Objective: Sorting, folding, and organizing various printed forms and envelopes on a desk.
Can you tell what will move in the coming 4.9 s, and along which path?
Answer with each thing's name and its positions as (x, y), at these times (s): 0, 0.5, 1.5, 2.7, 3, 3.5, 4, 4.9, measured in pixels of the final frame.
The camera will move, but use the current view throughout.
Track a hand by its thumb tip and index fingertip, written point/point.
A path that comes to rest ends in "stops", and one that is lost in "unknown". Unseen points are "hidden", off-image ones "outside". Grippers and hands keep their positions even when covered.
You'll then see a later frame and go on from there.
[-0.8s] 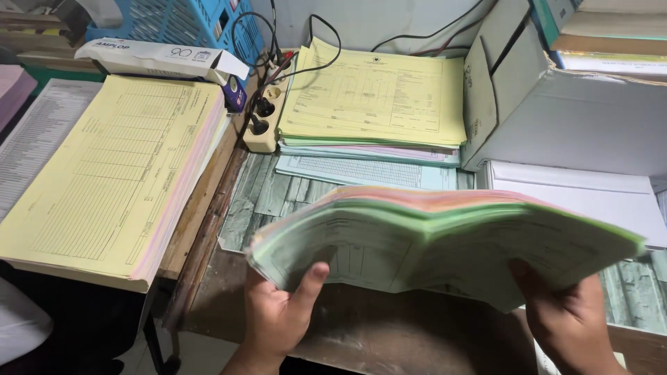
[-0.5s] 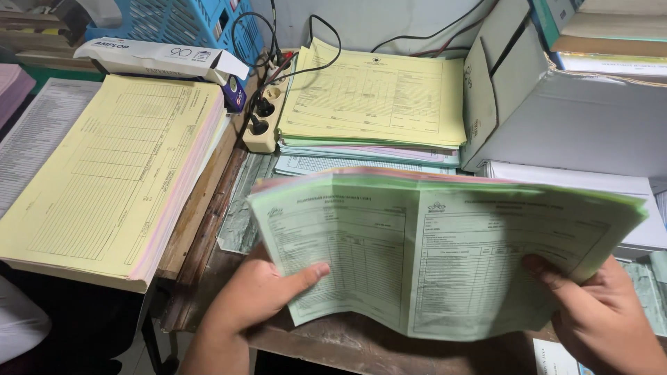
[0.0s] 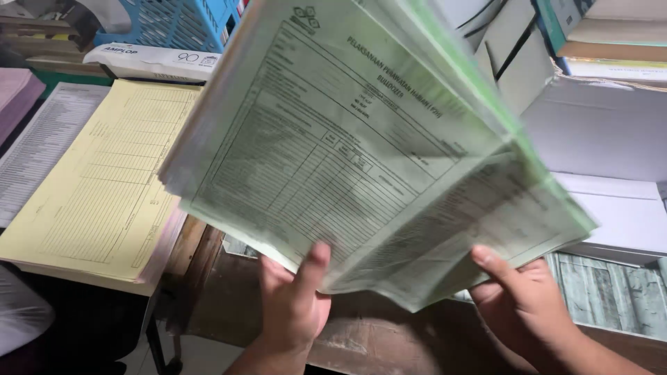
stack of multicolored forms with green top sheet: (386, 177) (399, 176) (418, 160) (454, 157) (457, 180) (461, 270) (449, 264) (429, 298)
left hand: (323, 248)/(308, 208) (323, 221)/(305, 181) (352, 173)/(351, 154) (321, 324)/(351, 288) (319, 243)/(312, 222) (327, 270)/(321, 252) (317, 269)/(317, 240) (323, 278)/(311, 235)
right hand: (480, 250)/(464, 232) (498, 248)/(484, 170) (493, 168)/(488, 110) (558, 187)/(597, 144) (629, 218)/(594, 193) (593, 325)/(574, 297) (576, 308)/(587, 257) (541, 320)/(543, 259)

